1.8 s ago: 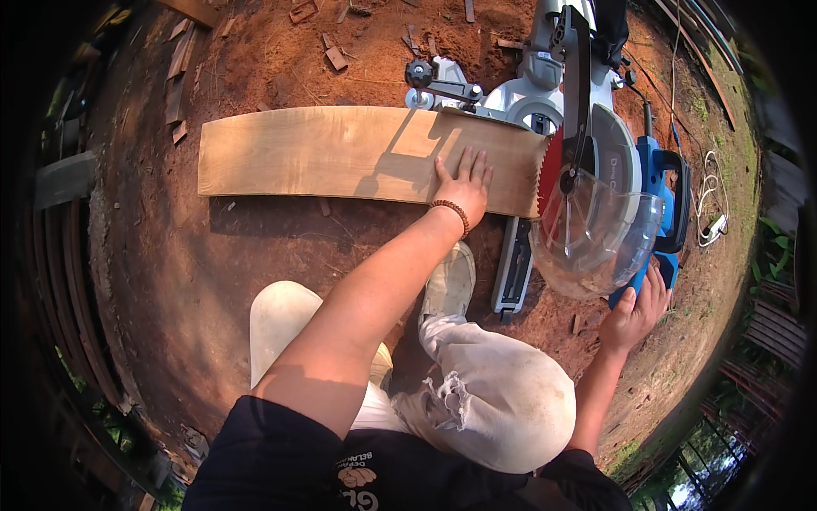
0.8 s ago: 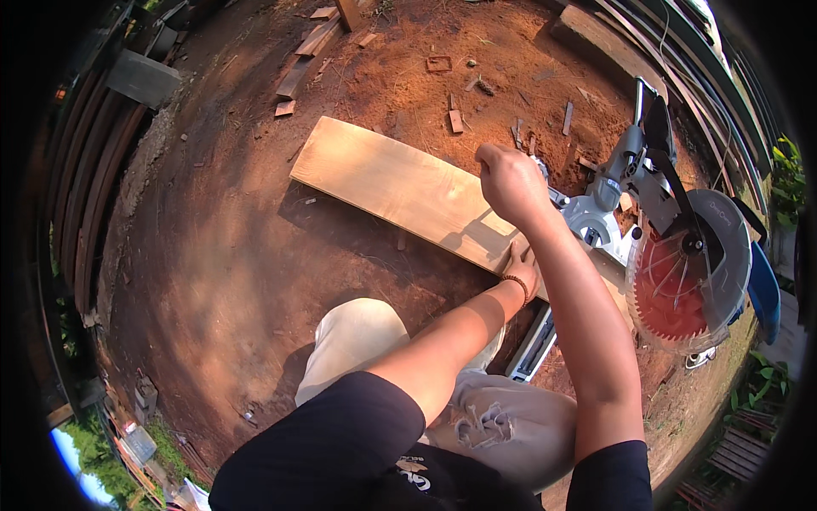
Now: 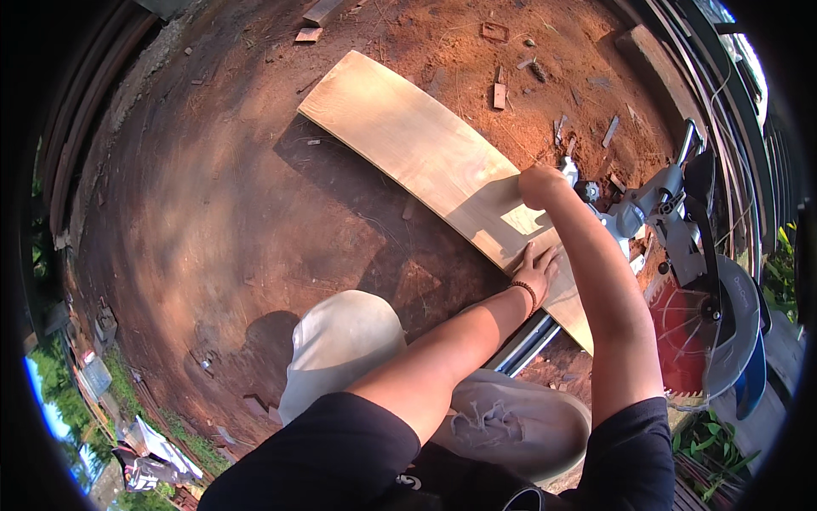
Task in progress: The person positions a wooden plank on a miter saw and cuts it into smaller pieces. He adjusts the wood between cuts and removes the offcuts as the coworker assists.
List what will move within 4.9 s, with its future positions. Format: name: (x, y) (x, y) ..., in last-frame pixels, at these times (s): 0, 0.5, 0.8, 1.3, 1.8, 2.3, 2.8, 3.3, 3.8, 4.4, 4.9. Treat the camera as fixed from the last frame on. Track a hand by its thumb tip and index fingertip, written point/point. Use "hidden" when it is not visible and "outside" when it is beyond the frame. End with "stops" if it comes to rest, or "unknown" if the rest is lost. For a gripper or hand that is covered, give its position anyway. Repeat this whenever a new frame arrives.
hold-down clamp with black knob: (562, 183) (557, 232) (564, 238) (588, 251) (594, 249) (593, 251) (589, 245) (581, 239) (587, 249) stops
wide light wooden plank: (460, 185) (486, 190) (485, 192) (493, 200) (496, 202) (495, 202) (494, 201) (488, 198) (490, 198) (493, 201) (506, 214)
right hand: (535, 198)/(534, 194) (506, 253)/(508, 231) (567, 251)/(575, 247) (604, 273)/(602, 259) (608, 249)/(616, 259) (608, 262)/(623, 265) (591, 246)/(604, 234) (585, 237)/(594, 229) (594, 258)/(602, 264) (596, 260)/(609, 269) (595, 262)/(610, 265)

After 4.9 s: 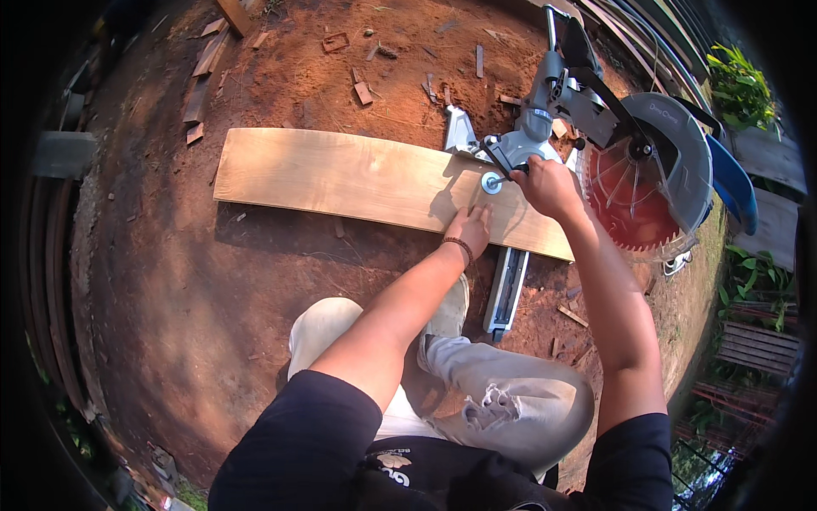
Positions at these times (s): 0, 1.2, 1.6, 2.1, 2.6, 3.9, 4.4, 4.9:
blue and silver miter saw: (631, 144) (631, 144) (629, 140) (617, 157) (611, 166) (586, 213) (581, 240) (572, 244)
left hand: (478, 233)/(488, 211) (474, 221)/(482, 203) (472, 218)/(478, 195) stops
right hand: (514, 178)/(532, 173) (744, 162)/(756, 160) (728, 166)/(725, 168) (709, 210)/(710, 217) (700, 227)/(699, 230) (647, 299)/(639, 300) (621, 338)/(617, 337) (599, 343)/(598, 339)

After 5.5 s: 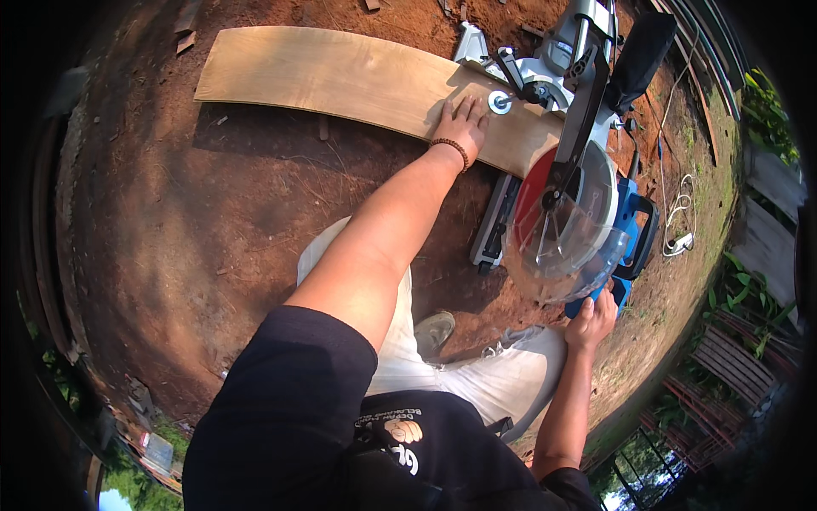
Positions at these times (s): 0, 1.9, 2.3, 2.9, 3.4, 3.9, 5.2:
blue and silver miter saw: (574, 185) (576, 181) (576, 174) (577, 164) (578, 158) (579, 149) (586, 125)
right hand: (587, 297)/(588, 292) (581, 292)/(584, 288) (581, 284)/(583, 281) (584, 273)/(587, 273) (587, 264)/(590, 264) (590, 256)/(592, 255) (604, 225)/(603, 226)

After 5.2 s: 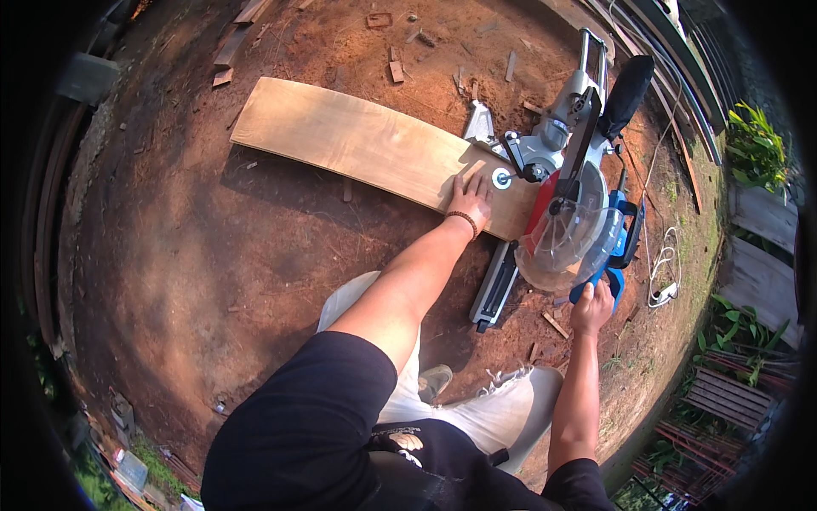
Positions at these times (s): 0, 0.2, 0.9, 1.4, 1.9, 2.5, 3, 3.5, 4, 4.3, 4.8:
blue and silver miter saw: (574, 194) (576, 189) (577, 179) (571, 214) (589, 229) (627, 212) (632, 204) stops
right hand: (588, 281)/(587, 283) (590, 276)/(589, 277) (595, 262)/(593, 263) (578, 312)/(580, 315) (650, 328)/(643, 319) (761, 267)/(740, 264) unknown

